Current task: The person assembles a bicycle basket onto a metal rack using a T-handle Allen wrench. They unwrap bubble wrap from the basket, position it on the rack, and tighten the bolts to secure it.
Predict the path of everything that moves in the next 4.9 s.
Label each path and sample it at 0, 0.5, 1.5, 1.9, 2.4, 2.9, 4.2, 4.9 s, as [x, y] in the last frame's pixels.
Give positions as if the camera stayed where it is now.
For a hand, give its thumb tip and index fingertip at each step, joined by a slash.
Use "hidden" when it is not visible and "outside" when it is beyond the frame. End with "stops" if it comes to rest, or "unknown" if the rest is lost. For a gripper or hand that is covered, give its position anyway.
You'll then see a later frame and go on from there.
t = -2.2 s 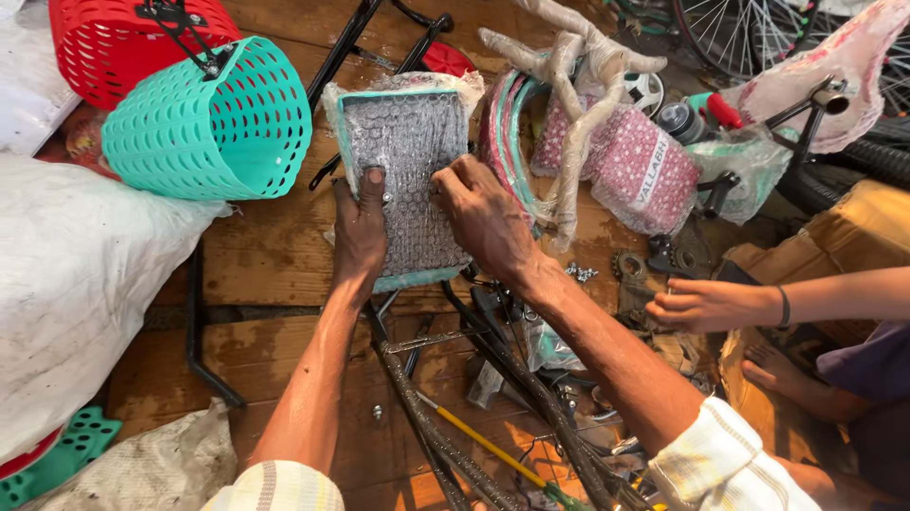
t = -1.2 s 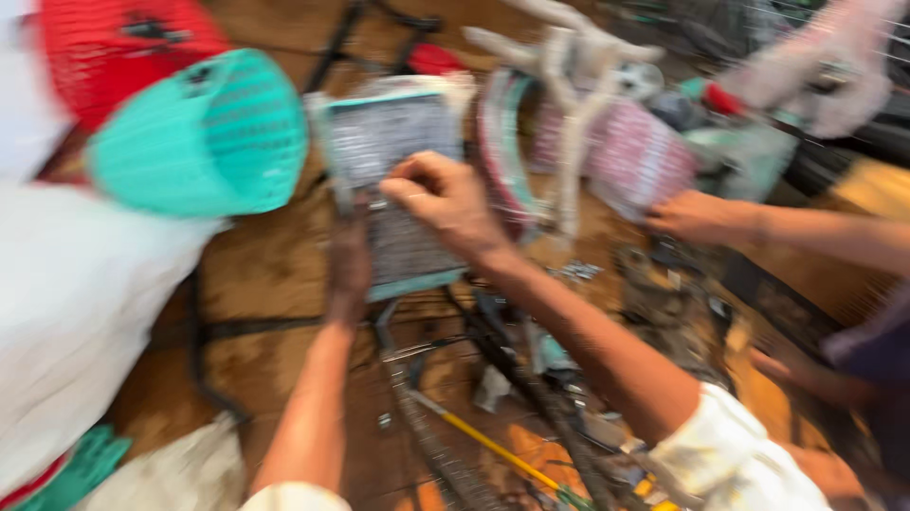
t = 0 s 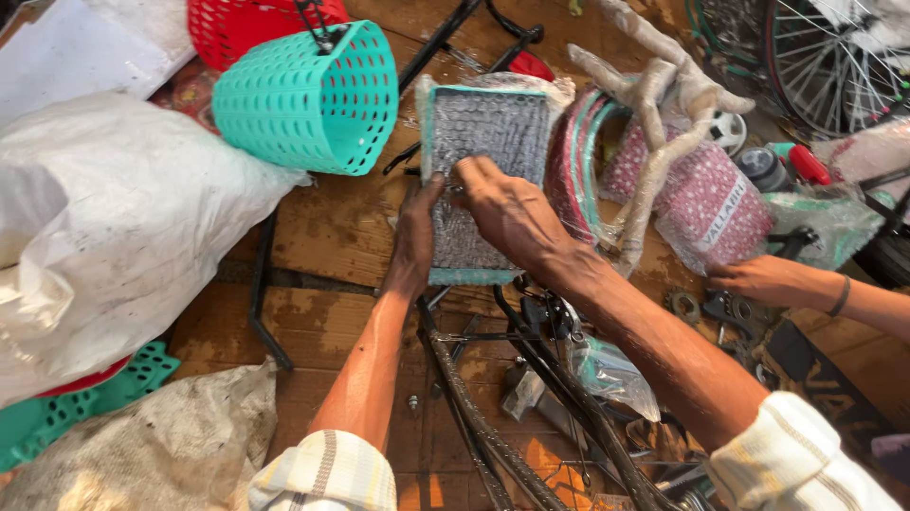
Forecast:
bubble-wrapped teal seat pad: [486, 182] [478, 173] [461, 167] [499, 166] [503, 178] [517, 159] [511, 143] [514, 150]
black metal bicycle rack: [515, 390] [515, 390] [526, 363] [536, 153] [536, 165] [539, 148] [524, 137] [530, 128]
small silver nut: hidden hidden hidden hidden hidden hidden [536, 201] [485, 172]
left hand: [437, 171]/[442, 164] [430, 168]/[440, 167] [431, 159]/[439, 168] [432, 171]/[450, 169] [428, 164]/[439, 178] [479, 148]/[434, 110] [504, 79]/[498, 63] [510, 82]/[486, 78]
right hand: [474, 201]/[469, 180] [464, 200]/[453, 191] [546, 337]/[542, 306] [582, 152]/[582, 166] [595, 158]/[604, 131] [582, 138]/[578, 114] [544, 209]/[534, 188] [483, 185]/[488, 170]

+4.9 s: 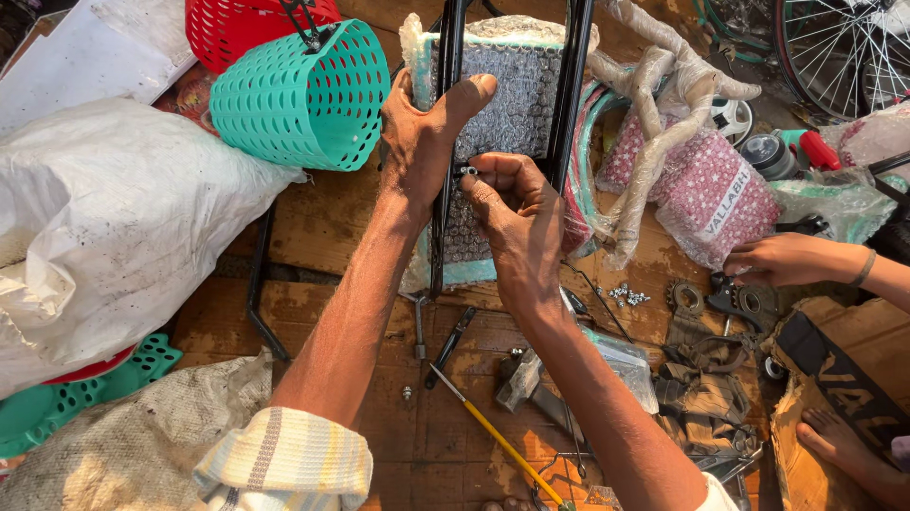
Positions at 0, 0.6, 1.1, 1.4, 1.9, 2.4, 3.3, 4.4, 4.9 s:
left hand: [486, 83]/[470, 79] [483, 86]/[455, 76] [482, 89]/[461, 86] [484, 82]/[457, 81] [489, 89]/[459, 76] [488, 88]/[460, 81] [481, 83]/[439, 74] [476, 93]/[452, 78] [487, 94]/[444, 76]
right hand: [469, 185]/[475, 170] [464, 176]/[473, 176] [462, 184]/[477, 179] [462, 180]/[479, 177] [464, 180]/[478, 166] [462, 176]/[478, 172] [457, 177]/[481, 189] [563, 179]/[558, 167] [529, 182]/[537, 165]

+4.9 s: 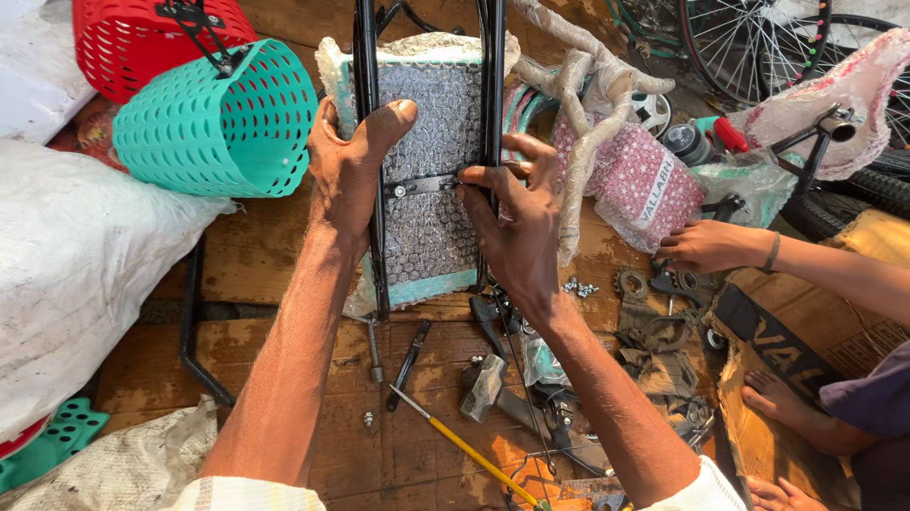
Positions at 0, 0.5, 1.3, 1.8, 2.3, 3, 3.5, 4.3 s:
bubble-wrapped teal seat pad: [424, 170] [424, 173] [425, 171] [430, 167] [427, 166] [426, 173] [432, 183] [381, 136]
black metal bicycle rack: [429, 149] [432, 151] [431, 148] [436, 150] [436, 149] [435, 142] [444, 152] [384, 129]
left hand: [406, 110]/[362, 93] [407, 110]/[364, 97] [410, 118]/[377, 103] [409, 106]/[385, 99] [410, 111]/[381, 98] [414, 116]/[386, 102] [421, 165]/[393, 152] [359, 142]/[319, 116]
right hand: [460, 192]/[466, 174] [470, 192]/[473, 173] [458, 189]/[477, 173] [460, 190]/[472, 166] [464, 182]/[480, 172] [472, 162]/[493, 147] [482, 167]/[474, 174] [431, 126]/[426, 142]

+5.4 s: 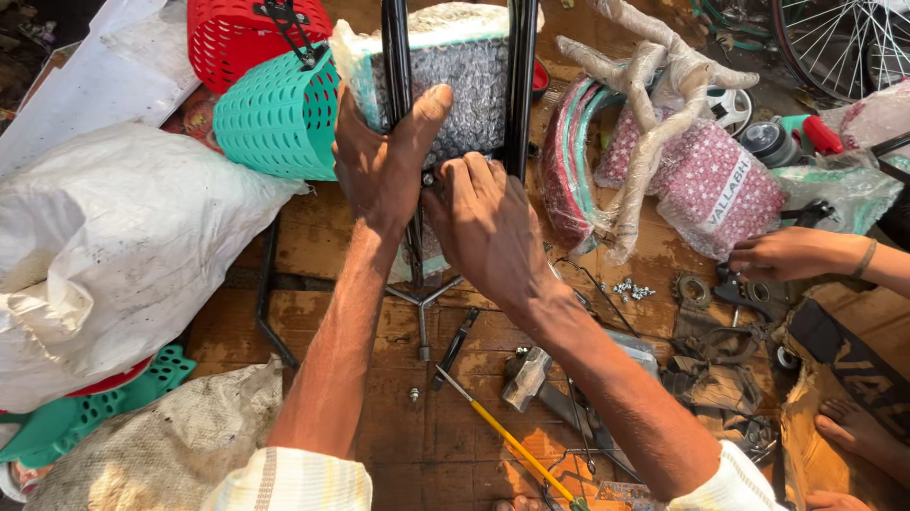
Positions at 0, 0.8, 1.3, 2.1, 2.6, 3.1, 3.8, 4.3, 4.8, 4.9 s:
bubble-wrapped teal seat pad: [448, 128] [452, 140] [448, 137] [465, 147] [460, 145] [458, 151] [464, 145] [467, 150] [459, 142] [462, 143]
black metal bicycle rack: [461, 128] [466, 124] [463, 120] [480, 134] [475, 138] [470, 142] [477, 137] stops
Y-shaped socket wrench: [422, 304] [422, 304] [495, 333] [478, 237] [480, 238] [491, 247] [475, 255] [493, 248] [477, 252] [471, 254]
left hand: [447, 95]/[352, 78] [448, 111]/[403, 99] [450, 102]/[366, 85] [464, 121]/[391, 96] [458, 120]/[372, 96] [459, 117]/[363, 88] [461, 127]/[393, 101] [465, 130]/[392, 99] [461, 126]/[385, 94] [464, 128]/[373, 95]
right hand: [432, 194]/[449, 187] [430, 326]/[430, 310] [502, 334]/[477, 315] [486, 240]/[482, 216] [499, 269]/[499, 223] [505, 236]/[479, 273] [513, 247]/[485, 306] [504, 244]/[474, 265] [509, 242]/[463, 276] [494, 270]/[484, 285]

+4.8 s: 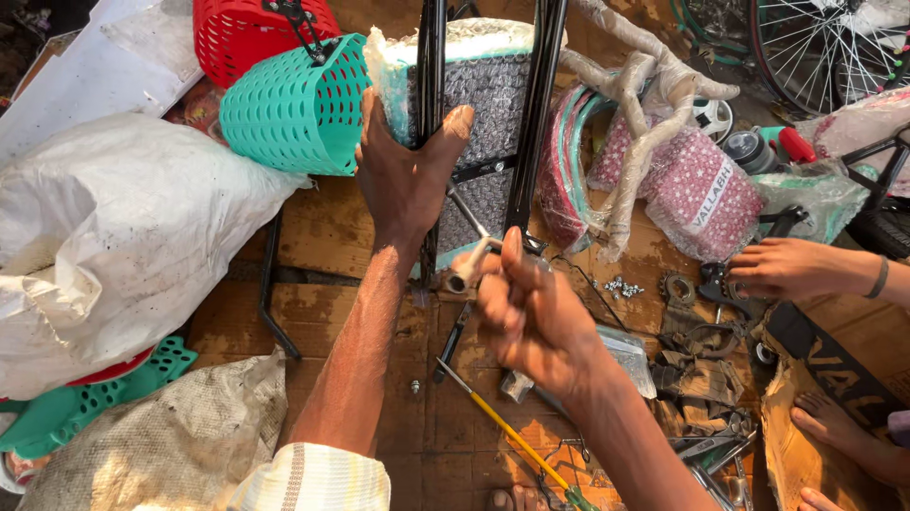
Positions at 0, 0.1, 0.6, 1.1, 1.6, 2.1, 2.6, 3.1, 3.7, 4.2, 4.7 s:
Y-shaped socket wrench: [486, 241] [481, 243] [506, 248] [490, 263] [574, 224] [554, 203] [550, 214] [545, 226] [544, 221] [550, 226] [563, 209]
left hand: [469, 123]/[395, 91] [472, 126]/[383, 92] [472, 134]/[399, 101] [467, 118]/[378, 91] [470, 129]/[416, 98] [474, 128]/[393, 88] [470, 129]/[389, 92] [479, 134]/[383, 98] [477, 132]/[387, 101] [477, 139]/[388, 100] [478, 139]/[392, 105]
right hand: [513, 235]/[468, 268] [499, 260]/[487, 277] [541, 235]/[491, 274] [490, 294]/[483, 271] [570, 231]/[569, 221] [560, 208]/[544, 201] [556, 236]/[567, 181] [548, 220]/[552, 242] [536, 227]/[552, 205] [561, 220]/[573, 229] [561, 224]/[561, 209]

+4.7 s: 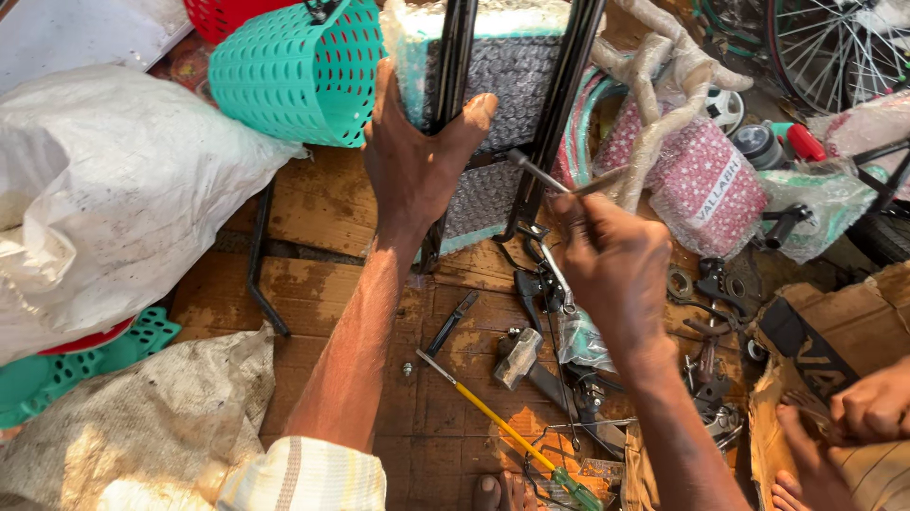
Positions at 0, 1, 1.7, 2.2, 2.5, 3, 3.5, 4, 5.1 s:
Y-shaped socket wrench: [572, 194] [556, 198] [562, 222] [566, 195] [561, 196] [544, 215] [571, 204] [571, 222] [558, 199]
right hand: [569, 211]/[569, 195] [571, 209]/[555, 182] [562, 219]/[549, 215] [560, 195]/[570, 185] [555, 193]/[563, 177] [556, 201]/[544, 197] [560, 199]/[569, 191] [571, 210]/[552, 207] [558, 199]/[544, 185]

